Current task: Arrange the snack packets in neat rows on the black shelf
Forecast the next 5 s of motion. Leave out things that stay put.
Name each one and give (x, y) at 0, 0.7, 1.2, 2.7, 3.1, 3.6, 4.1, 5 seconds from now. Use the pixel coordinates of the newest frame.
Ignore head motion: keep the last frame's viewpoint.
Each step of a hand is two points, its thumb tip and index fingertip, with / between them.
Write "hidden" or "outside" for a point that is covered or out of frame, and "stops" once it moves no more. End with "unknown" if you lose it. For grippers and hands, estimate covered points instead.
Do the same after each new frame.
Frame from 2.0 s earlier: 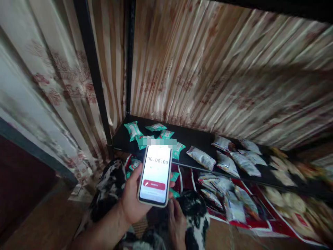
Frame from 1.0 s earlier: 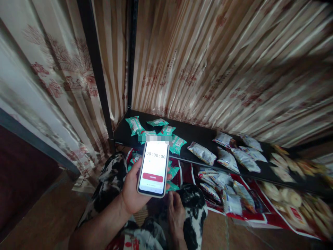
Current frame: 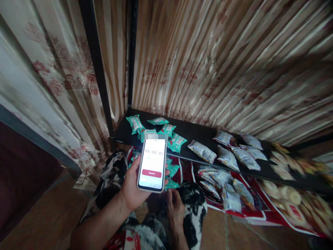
smartphone with timer: (152, 164) (153, 165) (152, 166) (151, 165) (151, 165) (156, 157) (168, 153) (230, 130)
left hand: (141, 155)/(159, 155) (141, 157)/(159, 156) (140, 157)/(158, 156) (140, 157)/(158, 156) (140, 156)/(159, 157) (144, 149)/(162, 148) (152, 141)/(177, 143) (188, 97)/(278, 115)
right hand: (170, 191)/(167, 193) (169, 191)/(167, 192) (170, 190)/(167, 192) (169, 191)/(167, 193) (169, 190)/(167, 193) (172, 188)/(173, 182) (180, 180)/(193, 156) unknown

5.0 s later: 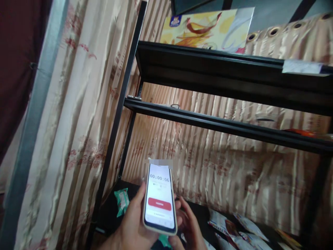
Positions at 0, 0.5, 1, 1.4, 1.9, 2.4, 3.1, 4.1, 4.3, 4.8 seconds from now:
smartphone with timer: (160, 196) (173, 128) (177, 106) (172, 102) (166, 102) (163, 103) hidden hidden hidden hidden
teal snack packet: (145, 196) (145, 196) (145, 196) (145, 196) (145, 196) (145, 196) (145, 196) (134, 174) (133, 172) (130, 170)
left hand: (147, 181)/(169, 190) (159, 121)/(180, 121) (167, 101)/(183, 101) (162, 97)/(177, 99) (156, 96)/(169, 102) (154, 100)/(163, 105) (137, 183)/(139, 184) (131, 182)/(129, 179) unknown

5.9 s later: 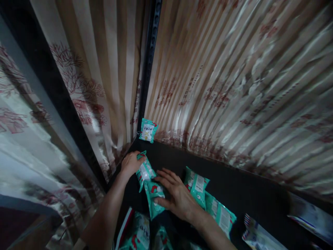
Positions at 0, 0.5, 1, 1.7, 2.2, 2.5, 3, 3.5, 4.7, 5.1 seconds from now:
teal snack packet: (145, 170) (145, 159) (147, 145) (143, 136) (143, 135) (143, 134) (140, 136) stops
teal snack packet: (156, 198) (173, 203) (162, 195) (162, 195) (162, 195) (162, 195) (164, 198) (151, 190) (135, 144) (135, 148)
left hand: (144, 157)/(141, 154) (144, 146)/(140, 141) (139, 140)/(141, 139) (138, 146)/(136, 135) (140, 150)/(141, 141) (139, 150)/(140, 142) (159, 181)/(158, 185) (149, 171)/(145, 178) (132, 162)/(135, 151) (132, 162)/(134, 153)
right hand: (156, 198)/(155, 178) (149, 177)/(153, 156) unknown

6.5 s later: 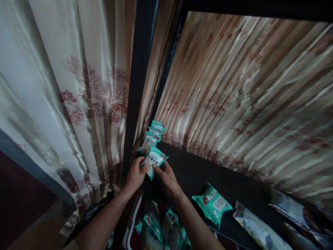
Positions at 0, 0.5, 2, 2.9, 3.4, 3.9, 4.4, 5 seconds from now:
teal snack packet: (154, 160) (147, 150) stops
teal snack packet: hidden hidden (173, 230) (185, 229) (163, 177) (144, 161) (140, 160) (137, 163)
left hand: (145, 165)/(145, 159) (142, 165)/(141, 154) (171, 248)/(179, 228) outside/(177, 208) (155, 188)/(152, 172) (143, 193)/(141, 170) (139, 184)/(138, 167) (152, 192)/(155, 177)
right hand: (154, 164)/(155, 159) (147, 154)/(149, 148) (184, 241)/(184, 227) (196, 212)/(196, 209) (164, 187)/(162, 180) (144, 167)/(146, 163) (141, 164)/(144, 159) (179, 187)/(178, 179)

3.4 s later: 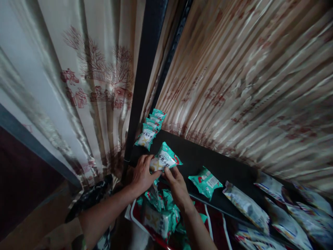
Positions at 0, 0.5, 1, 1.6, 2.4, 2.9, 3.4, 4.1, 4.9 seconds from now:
teal snack packet: (206, 182) (206, 182) (206, 182) (206, 182) (198, 173) (184, 146) (172, 129) (169, 127) (167, 128)
teal snack packet: (164, 160) (147, 146) (143, 145) (140, 148) stops
left hand: (157, 169)/(154, 156) (146, 172)/(145, 153) (143, 165)/(142, 151) (154, 172)/(158, 160) (194, 176)/(196, 165) (181, 141)/(178, 139) (171, 137)/(170, 132) (168, 139)/(167, 134) (183, 195)/(190, 199)
right hand: (167, 167)/(164, 162) (147, 151)/(149, 148) (144, 148)/(146, 144) (179, 168)/(179, 161) (209, 170)/(201, 167) (184, 151)/(184, 149) (173, 132)/(172, 132) (170, 131)/(170, 131) (198, 189)/(193, 187)

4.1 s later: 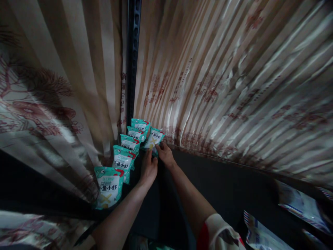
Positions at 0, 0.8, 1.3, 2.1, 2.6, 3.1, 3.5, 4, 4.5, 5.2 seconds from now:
teal snack packet: (154, 140) (156, 134) stops
teal snack packet: hidden hidden outside (201, 245) (165, 167) (150, 147) (152, 148) (152, 148) (151, 151) (148, 155)
left hand: (154, 158)/(152, 150) outside outside (188, 241)/(185, 216) (158, 179)/(152, 165) (153, 166)/(151, 155) (151, 164)/(150, 155) (151, 164)/(150, 154) (154, 176)/(155, 164) outside
right hand: (156, 145)/(157, 144) outside outside outside/(206, 227) (168, 177)/(167, 173) (152, 156)/(153, 155) (156, 152)/(159, 148) (161, 141)/(155, 140) (174, 168)/(171, 160) outside

